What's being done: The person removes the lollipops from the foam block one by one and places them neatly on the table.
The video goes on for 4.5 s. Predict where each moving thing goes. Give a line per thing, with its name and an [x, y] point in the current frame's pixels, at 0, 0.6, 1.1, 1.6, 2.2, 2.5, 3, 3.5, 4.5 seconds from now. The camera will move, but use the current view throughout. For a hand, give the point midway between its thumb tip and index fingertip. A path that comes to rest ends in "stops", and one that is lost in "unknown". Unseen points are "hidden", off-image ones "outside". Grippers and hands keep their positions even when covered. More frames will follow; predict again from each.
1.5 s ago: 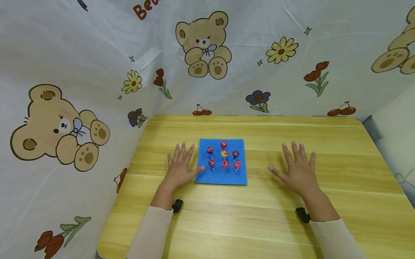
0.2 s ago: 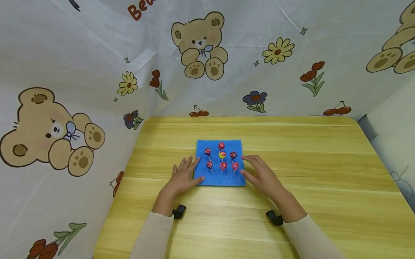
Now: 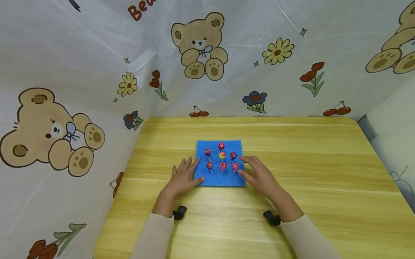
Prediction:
pink lollipop: [235, 166] [235, 166] [234, 167] [234, 167] [235, 163] [237, 162] [246, 160] stops
right hand: [242, 166] [237, 167] [235, 168] [236, 168] [237, 164] [240, 163] [248, 161] stops

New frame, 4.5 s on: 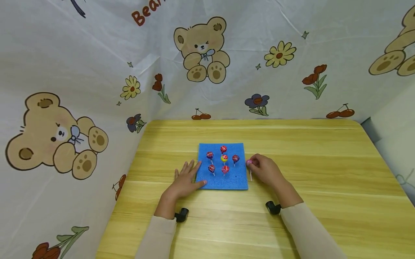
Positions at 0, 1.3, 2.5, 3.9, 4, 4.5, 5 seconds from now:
right hand: [252, 164] [259, 157] [244, 160] [237, 160] [237, 159] [239, 157] [241, 156]

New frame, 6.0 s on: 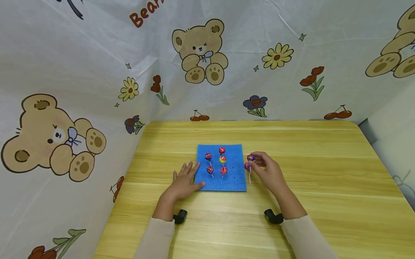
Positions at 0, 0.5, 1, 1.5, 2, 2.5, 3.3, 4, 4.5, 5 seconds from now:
purple lollipop: [250, 158] [255, 159] [256, 162] [256, 164] stops
right hand: [253, 159] [257, 159] [259, 162] [259, 165] [259, 167] [259, 167] [264, 164] [267, 157] [257, 163] [244, 167]

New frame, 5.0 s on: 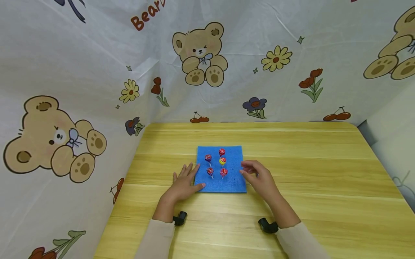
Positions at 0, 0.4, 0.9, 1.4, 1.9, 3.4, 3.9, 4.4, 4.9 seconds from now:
pink lollipop: [224, 172] [224, 172] [224, 172] [222, 172] [223, 172] [232, 166] [241, 166] [251, 164] [262, 162]
right hand: [244, 168] [234, 170] [228, 172] [225, 174] [224, 174] [233, 168] [243, 166] [254, 165] [264, 162]

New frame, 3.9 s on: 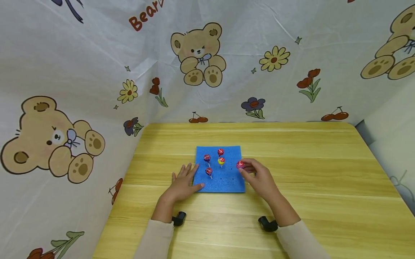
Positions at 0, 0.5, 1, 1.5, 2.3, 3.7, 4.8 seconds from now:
pink lollipop: [240, 165] [250, 164] [260, 161] [263, 163] [262, 167] stops
right hand: [242, 166] [252, 165] [263, 162] [266, 162] [266, 166] [267, 170] [269, 162]

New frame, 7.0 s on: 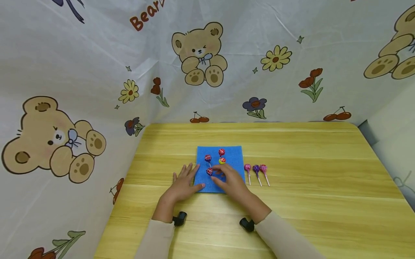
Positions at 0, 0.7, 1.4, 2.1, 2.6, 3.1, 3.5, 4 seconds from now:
purple lollipop: [209, 171] [209, 172] [209, 171] [216, 167] [230, 165] [246, 163] [258, 161] [268, 161]
right hand: [213, 174] [212, 174] [211, 173] [218, 169] [232, 166] [248, 164] [262, 163] [272, 162]

